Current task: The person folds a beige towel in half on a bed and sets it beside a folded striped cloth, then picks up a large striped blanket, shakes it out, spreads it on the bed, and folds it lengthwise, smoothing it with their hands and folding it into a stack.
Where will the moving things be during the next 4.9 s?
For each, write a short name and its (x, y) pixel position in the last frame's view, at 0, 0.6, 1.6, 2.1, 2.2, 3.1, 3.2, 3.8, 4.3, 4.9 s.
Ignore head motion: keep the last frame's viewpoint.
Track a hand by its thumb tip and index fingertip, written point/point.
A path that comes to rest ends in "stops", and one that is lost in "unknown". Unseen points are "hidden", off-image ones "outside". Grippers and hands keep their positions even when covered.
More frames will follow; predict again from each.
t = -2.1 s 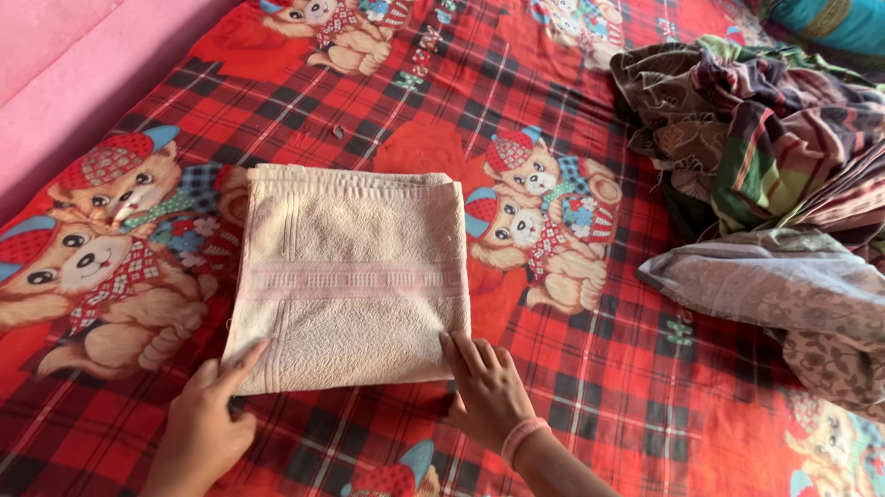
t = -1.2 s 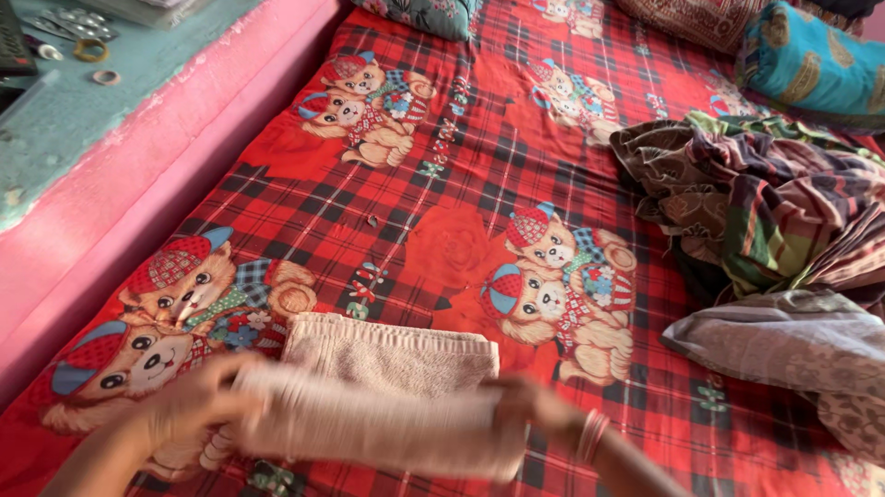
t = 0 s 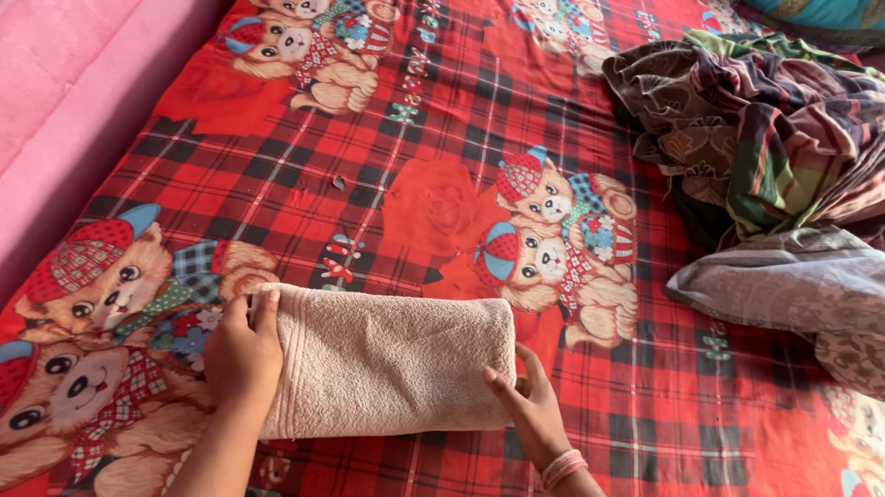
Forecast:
beige towel: (387, 363) (381, 359) (375, 358) (374, 381) (392, 394) (733, 475) (765, 473) outside outside outside
left hand: (275, 290)/(257, 302) (316, 354)/(293, 299) (293, 338)/(232, 294) (247, 349)/(242, 356) (265, 359)/(263, 363) (611, 414)/(600, 403) (649, 414)/(633, 399) (792, 382)/(772, 382) outside/(882, 455) outside/(829, 490)
right hand: (488, 370)/(503, 342) (454, 343)/(468, 290) (447, 344)/(480, 284) (494, 353)/(472, 372) (520, 367)/(491, 382) outside/(870, 456) outside outside outside outside

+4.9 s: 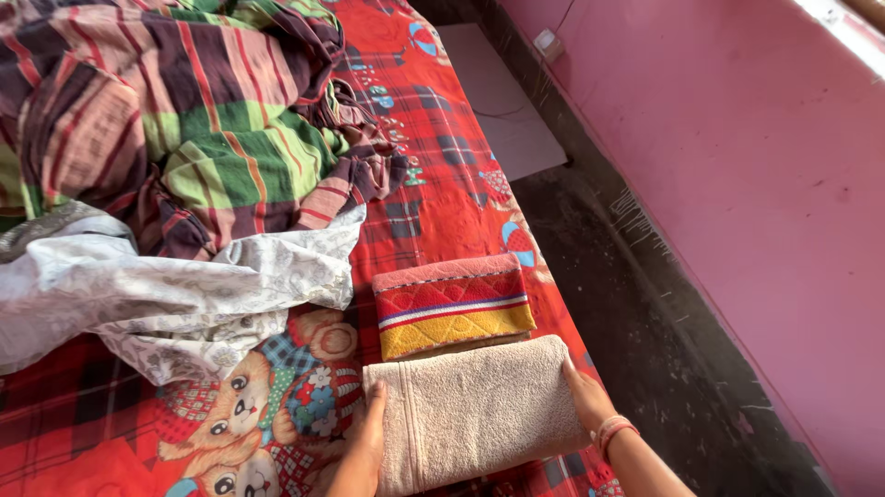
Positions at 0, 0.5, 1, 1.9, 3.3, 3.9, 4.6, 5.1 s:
beige towel: (474, 411) (482, 399) (478, 402) (478, 394) stops
green and maroon striped blanket: (180, 124) (180, 124) (180, 124) (180, 124) (167, 146) (129, 195) (23, 302) outside
left hand: (378, 386)/(365, 397) (390, 376)/(353, 379) (460, 404)/(429, 353) (287, 382)/(240, 319) (54, 288)/(80, 321) outside outside outside
right hand: (569, 362)/(563, 375) (580, 343)/(595, 335) (499, 385)/(504, 342) (403, 378)/(412, 335) (78, 311)/(106, 281) outside outside outside

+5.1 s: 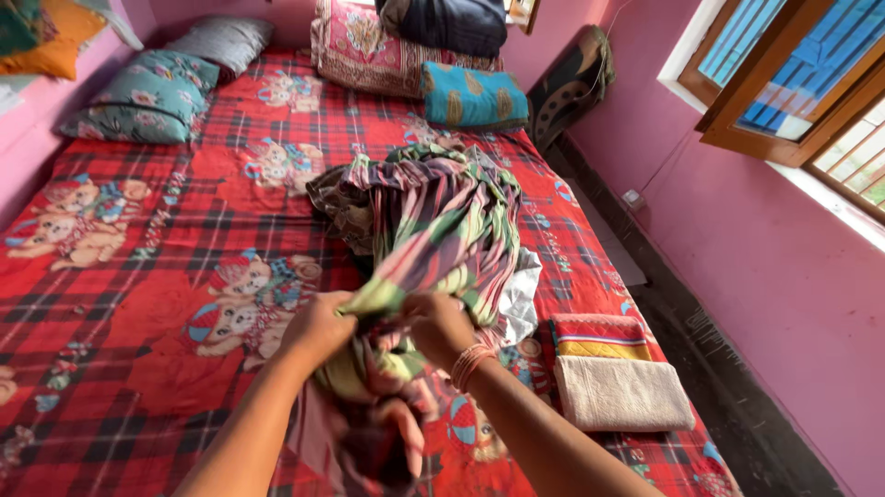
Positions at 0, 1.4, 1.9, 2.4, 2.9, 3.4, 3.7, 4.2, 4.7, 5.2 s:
green and maroon striped blanket: (422, 276) (338, 237) (336, 277) (337, 328) (327, 339) (301, 327) (314, 343) (298, 359) (301, 341) (299, 337)
left hand: (350, 318)/(358, 299) (305, 296)/(339, 282) (248, 289)/(267, 297) (305, 267)/(316, 271) (290, 296)/(307, 297) (270, 291)/(268, 281) (328, 269)/(341, 273) (321, 293)/(339, 284) (252, 253)/(262, 244) (201, 248)/(184, 247)
right hand: (409, 317)/(398, 314) (337, 292)/(336, 242) (318, 261)/(316, 245) (367, 322)/(364, 310) (333, 341)/(309, 317) (356, 258)/(345, 242) (347, 274)/(337, 256) (335, 305)/(321, 264) (370, 277)/(394, 279) (461, 285)/(453, 289)

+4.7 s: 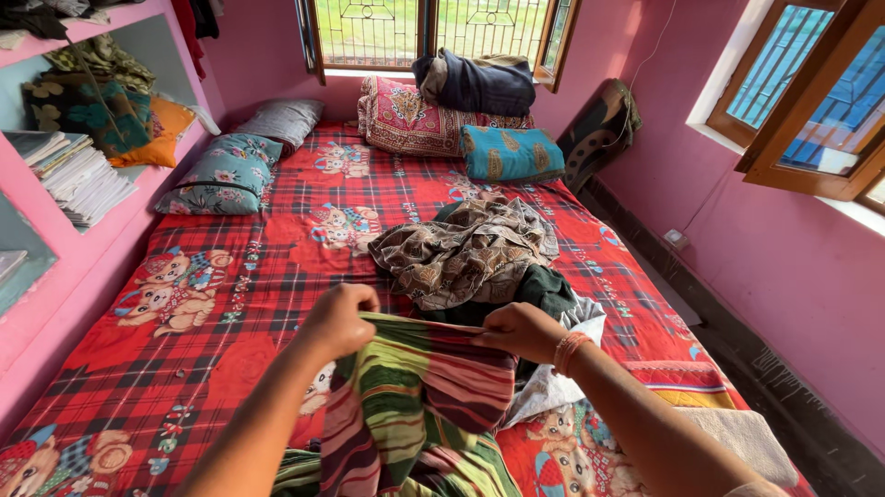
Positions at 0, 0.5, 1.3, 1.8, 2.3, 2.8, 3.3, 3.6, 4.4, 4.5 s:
green and maroon striped blanket: (412, 407) (400, 403) (421, 428) (424, 419) (463, 391) (440, 434) (458, 409) (452, 391) (428, 415) (427, 413)
left hand: (367, 323)/(374, 314) (315, 319)/(302, 318) (427, 318)/(428, 335) (391, 314)/(382, 339) (358, 344)/(362, 361) (442, 316)/(444, 337) (424, 328)/(430, 344) (373, 310)/(373, 325) (393, 330)/(390, 354) (369, 330)/(366, 353)
right hand: (476, 343)/(495, 343) (548, 346)/(539, 350) (440, 339)/(436, 324) (487, 320)/(486, 316) (606, 263)/(616, 267) (438, 336)/(435, 341) (498, 283)/(507, 290) (570, 251)/(581, 260) (494, 301)/(502, 314) (519, 290)/(533, 304)

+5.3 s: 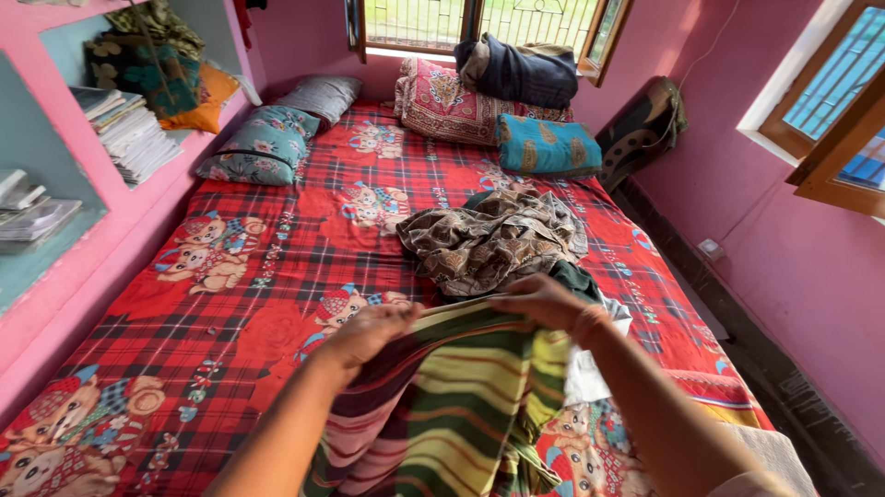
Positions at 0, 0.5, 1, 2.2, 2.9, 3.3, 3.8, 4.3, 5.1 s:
green and maroon striped blanket: (442, 400) (436, 422) (442, 406) (456, 431) (465, 454) (444, 475) (429, 495) (437, 481) (504, 433)
left hand: (417, 309)/(408, 329) (424, 310)/(419, 330) (423, 329)/(412, 355) (404, 365)/(395, 369) (421, 368)/(414, 383) (447, 410)/(448, 413) (425, 407)/(430, 412) (459, 410)/(454, 388) (503, 375)/(501, 377)
right hand: (497, 303)/(497, 309) (469, 330)/(461, 298) (497, 311)/(505, 316) (467, 327)/(478, 329) (509, 349)/(507, 361) (462, 422)/(464, 403) (430, 455)/(432, 415) (470, 405)/(462, 397) (625, 369)/(615, 351)

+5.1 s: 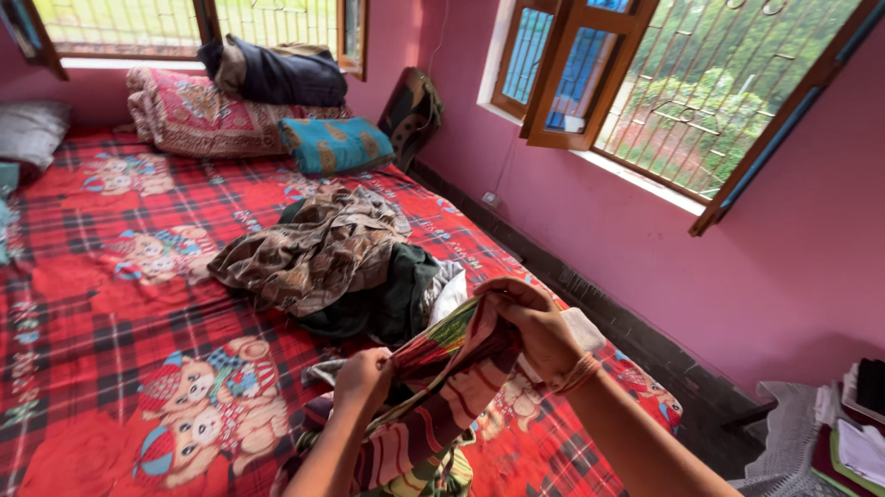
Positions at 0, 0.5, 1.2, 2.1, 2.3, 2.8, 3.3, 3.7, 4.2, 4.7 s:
green and maroon striped blanket: (422, 400) (445, 393) (455, 378) (475, 389) (484, 383) (379, 294) (336, 357) (353, 428) (354, 473) (348, 460)
left hand: (398, 357)/(395, 360) (427, 394)/(420, 396) (423, 408)/(429, 394) (443, 400)/(442, 384) (450, 393)/(444, 383) (232, 179)/(228, 194) (201, 287)/(207, 293) (296, 350)/(288, 353) (340, 357)/(342, 367) (334, 379)/(350, 389)
right hand: (495, 301)/(483, 291) (533, 279)/(522, 274) (562, 259)/(552, 257) (590, 266)/(580, 264) (604, 257)/(594, 255) (526, 185)/(516, 182) (466, 193)/(456, 192) (399, 292)/(386, 283) (342, 372)/(330, 362) (364, 371)/(369, 369)

